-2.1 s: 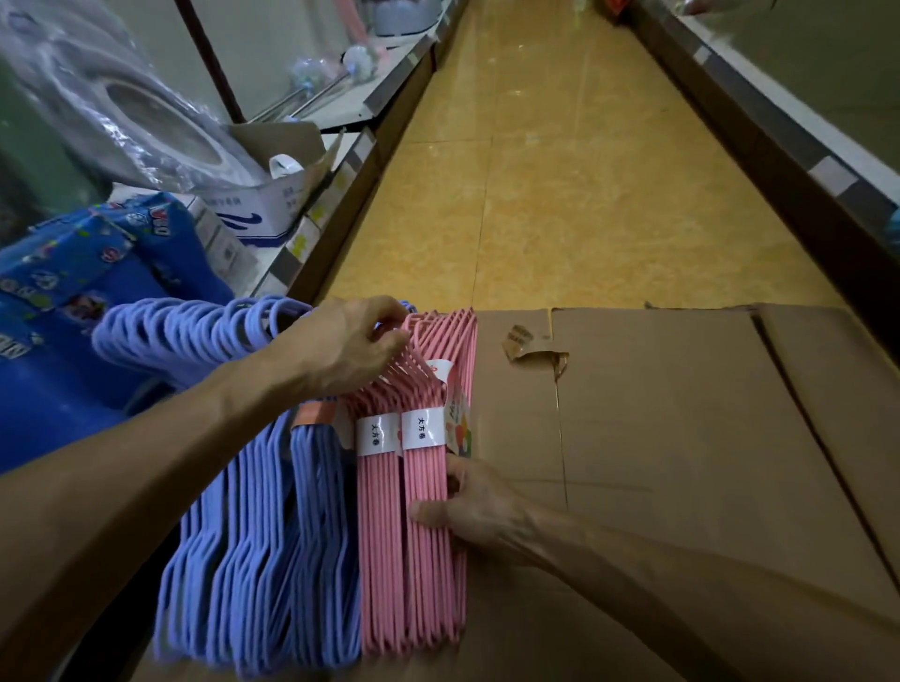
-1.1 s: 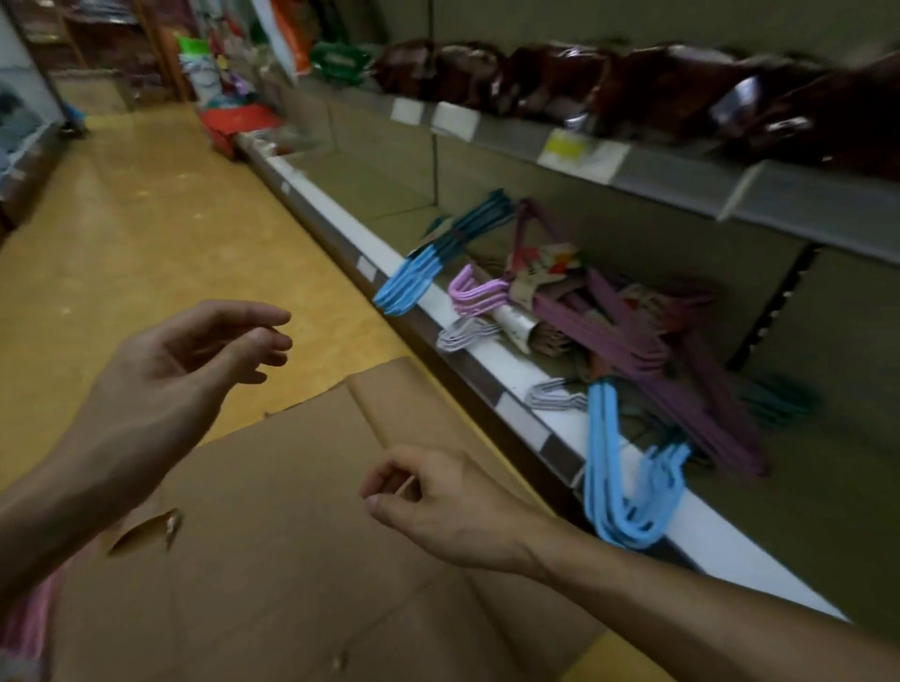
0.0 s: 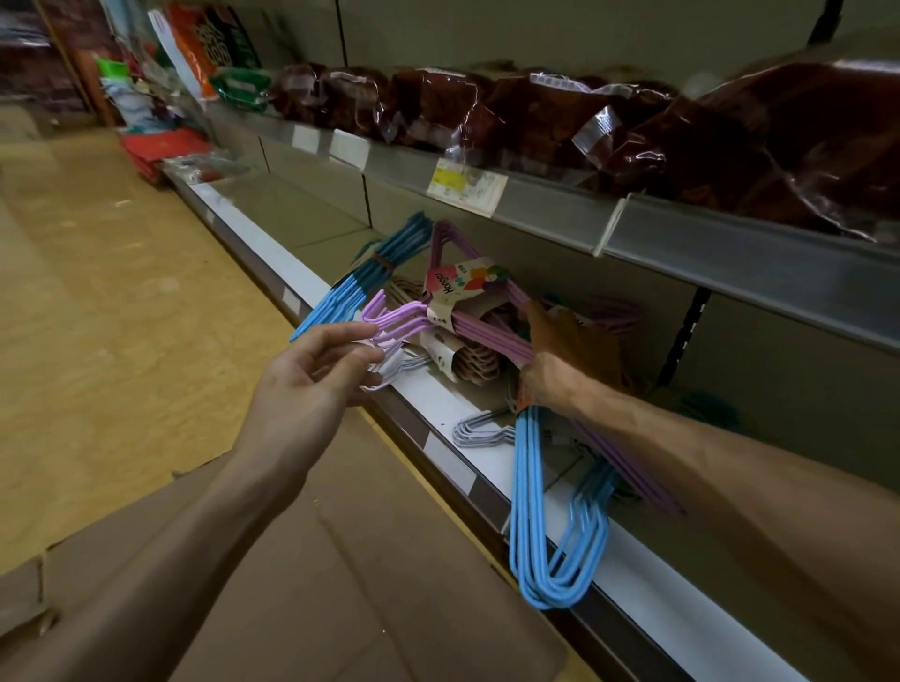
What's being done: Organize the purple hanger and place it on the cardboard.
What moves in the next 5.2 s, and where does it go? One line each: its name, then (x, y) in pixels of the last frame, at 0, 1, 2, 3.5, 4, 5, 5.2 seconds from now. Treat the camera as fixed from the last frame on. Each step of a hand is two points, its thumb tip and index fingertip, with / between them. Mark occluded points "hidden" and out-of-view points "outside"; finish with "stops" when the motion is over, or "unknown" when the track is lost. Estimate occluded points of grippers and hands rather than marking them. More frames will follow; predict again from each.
purple hanger bundle: (499, 321) (89, 448) outside outside stops
purple hanger bundle: (607, 352) (607, 352) (607, 352) (607, 352) (607, 352) (530, 323) (446, 323)
left hand: (368, 347)/(379, 326) outside outside outside (285, 384)/(298, 364) (412, 357)/(417, 340) (386, 357)/(367, 351)
right hand: (520, 363)/(519, 367) (170, 572)/(132, 521) outside outside (440, 411)/(444, 378) (562, 420)/(581, 363) (511, 431)/(523, 352)

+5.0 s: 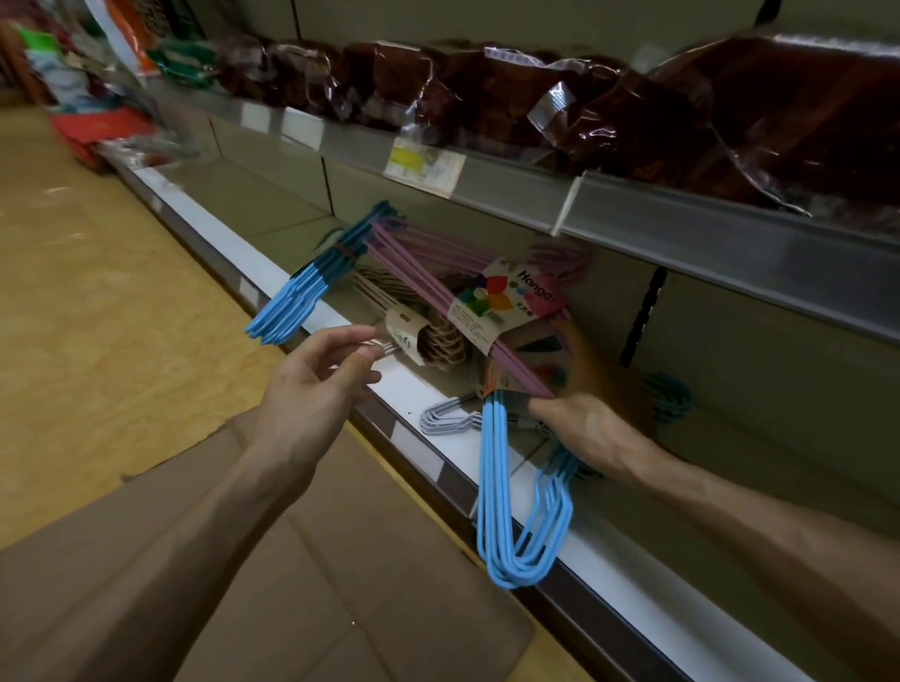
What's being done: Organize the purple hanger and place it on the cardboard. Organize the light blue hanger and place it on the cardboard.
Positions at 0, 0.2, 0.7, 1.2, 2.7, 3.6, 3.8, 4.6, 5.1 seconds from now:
purple hanger bundle: (492, 307) (417, 304) (186, 406) (82, 433) outside outside outside stops
left hand: (372, 343)/(377, 325) (343, 342)/(326, 339) (67, 404)/(10, 381) outside outside outside outside outside (134, 329)/(148, 316)
right hand: (526, 403)/(544, 346) (476, 415)/(485, 336) (219, 545)/(234, 410) (79, 512)/(135, 515) outside outside outside (221, 453)/(212, 452) (272, 286)/(293, 298)

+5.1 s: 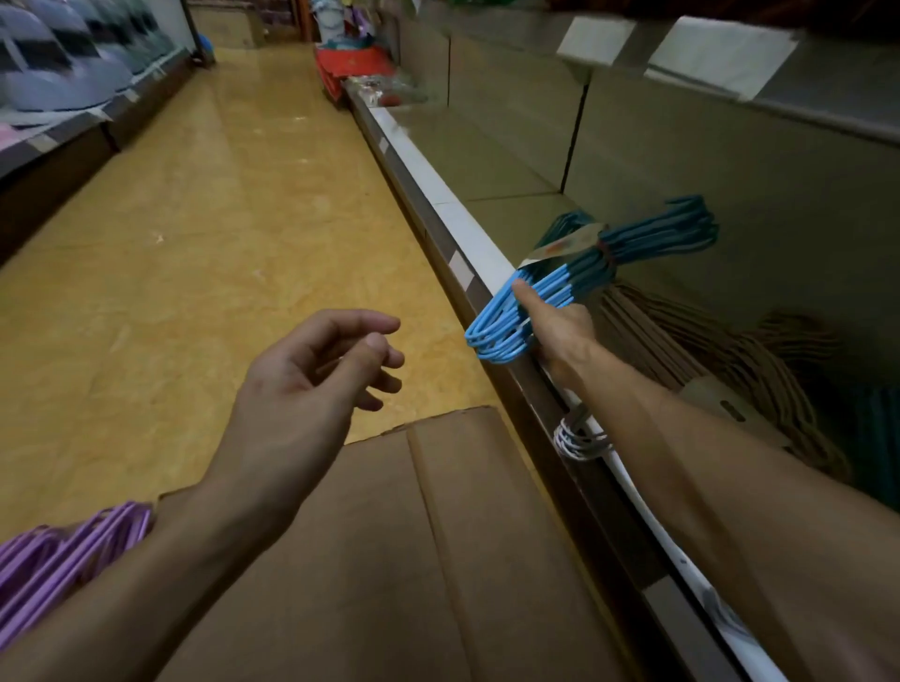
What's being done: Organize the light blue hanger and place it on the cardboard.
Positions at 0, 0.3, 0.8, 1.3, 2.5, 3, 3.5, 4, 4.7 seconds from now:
light blue hanger bundle: (570, 270) (570, 267) (546, 263) (239, 459) outside outside outside outside outside
left hand: (374, 341)/(397, 326) (356, 359)/(377, 342) (194, 389)/(227, 347) outside outside outside outside outside outside
right hand: (515, 286)/(527, 304) (512, 307)/(517, 303) (510, 316)/(508, 312) (229, 645)/(234, 649) outside outside outside outside outside

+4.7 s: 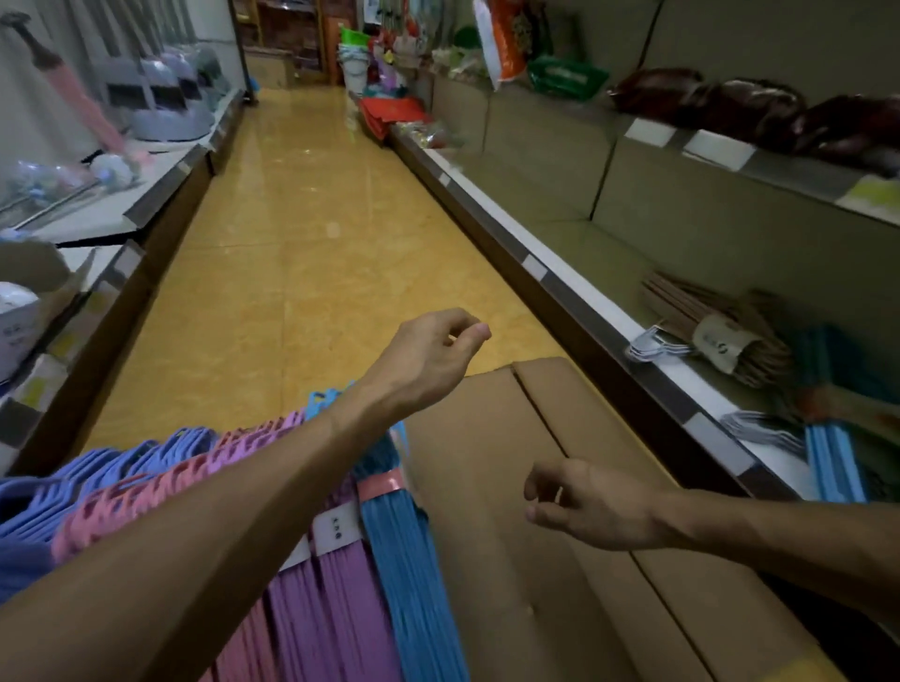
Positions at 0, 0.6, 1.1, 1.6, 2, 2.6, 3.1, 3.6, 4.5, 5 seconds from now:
light blue hanger bundle: (844, 411) (844, 411) (844, 411) (896, 435) (855, 415) (632, 388) (523, 400) (539, 407) (457, 492) (438, 515)
left hand: (486, 319)/(491, 330) (762, 353)/(780, 354) (832, 411)/(843, 410) (806, 411)/(817, 409) (758, 368)/(769, 369) (650, 299)/(676, 298) (638, 261)/(607, 271) (572, 226)/(569, 215) (437, 369)/(408, 342) (417, 402)/(390, 367)
right hand: (518, 502)/(521, 493) (852, 469)/(847, 467) (885, 476)/outside outside outside (694, 404)/(712, 407) (542, 401)/(577, 380) (543, 411)/(522, 406) (448, 524)/(438, 505) (428, 539)/(421, 523)

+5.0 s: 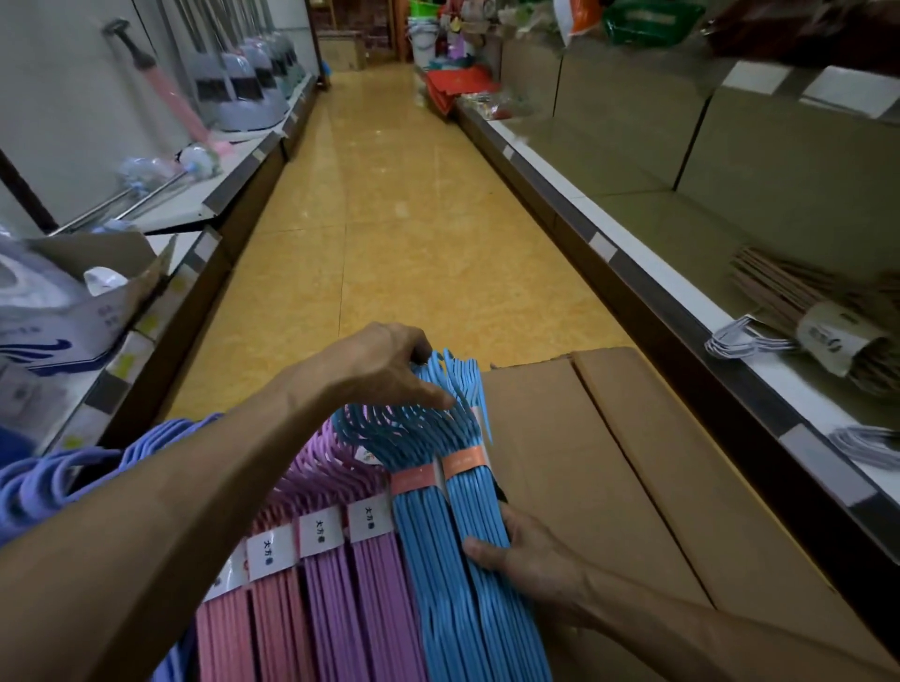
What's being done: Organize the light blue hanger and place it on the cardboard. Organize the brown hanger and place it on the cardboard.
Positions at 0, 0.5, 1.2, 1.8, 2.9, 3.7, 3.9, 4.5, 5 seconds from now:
light blue hanger bundle: (478, 513) (500, 493) stops
brown hanger bundle: (830, 321) (830, 321) (830, 321) (842, 322) (764, 316) (651, 373) (652, 367) (607, 449) (563, 487)
left hand: (455, 398)/(431, 357) (559, 307)/(564, 310) (826, 282)/(842, 269) (846, 302)/(861, 294) (747, 262)/(748, 244) (669, 252)/(657, 243) (671, 259)/(662, 240) (599, 293)/(544, 320) (542, 379)/(516, 374)
right hand: (464, 540)/(458, 521) (551, 529)/(545, 509) (890, 381)/(896, 371) (851, 321)/(846, 326) (783, 352)/(776, 305) (646, 346)/(633, 338) (641, 324)/(600, 348) (577, 425)/(559, 421) (527, 472)/(517, 464)

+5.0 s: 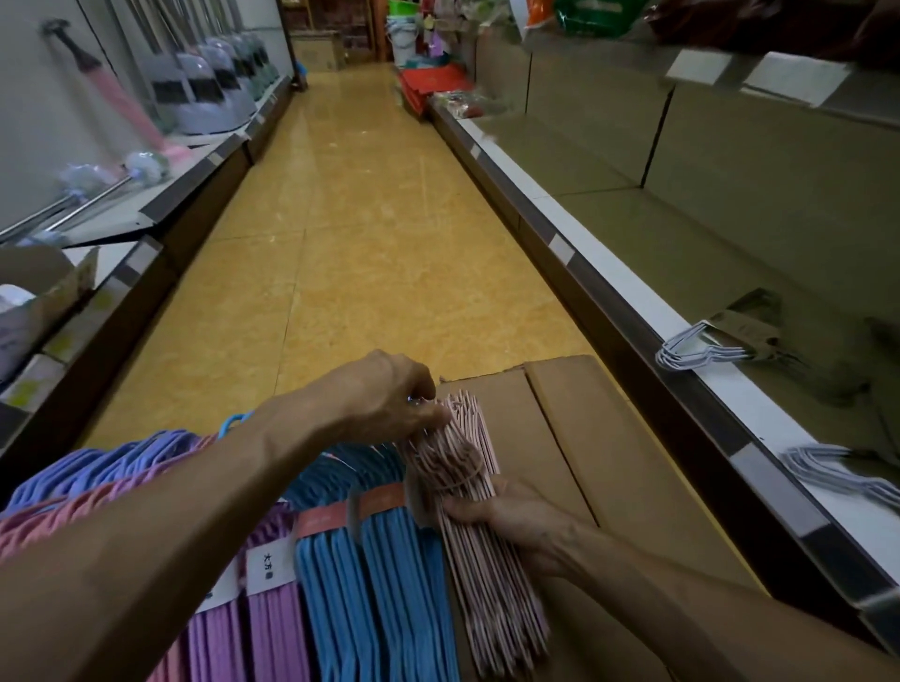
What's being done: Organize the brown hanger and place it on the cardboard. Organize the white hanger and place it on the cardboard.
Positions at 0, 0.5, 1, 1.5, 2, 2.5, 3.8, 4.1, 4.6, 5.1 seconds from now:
brown hanger bundle: (478, 527) (480, 536) (497, 512) stops
white hanger bundle: (740, 333) (740, 333) (740, 333) (753, 331) (713, 309) (641, 341) (504, 497) (514, 502) stops
left hand: (453, 406)/(433, 398) (456, 376)/(442, 383) (595, 309)/(608, 321) (662, 310)/(682, 308) (642, 304)/(659, 307) (643, 297)/(643, 281) (510, 408)/(501, 404) (590, 370)/(588, 372) (764, 363)/(778, 364) (835, 384)/(859, 387)
right hand: (446, 507)/(441, 496) (455, 510)/(464, 509) (693, 397)/(679, 407) (716, 337)/(696, 344) (698, 354)/(689, 361) (630, 395)/(623, 378) (514, 549)/(512, 536) (602, 507)/(591, 504) (894, 419)/(885, 436) outside

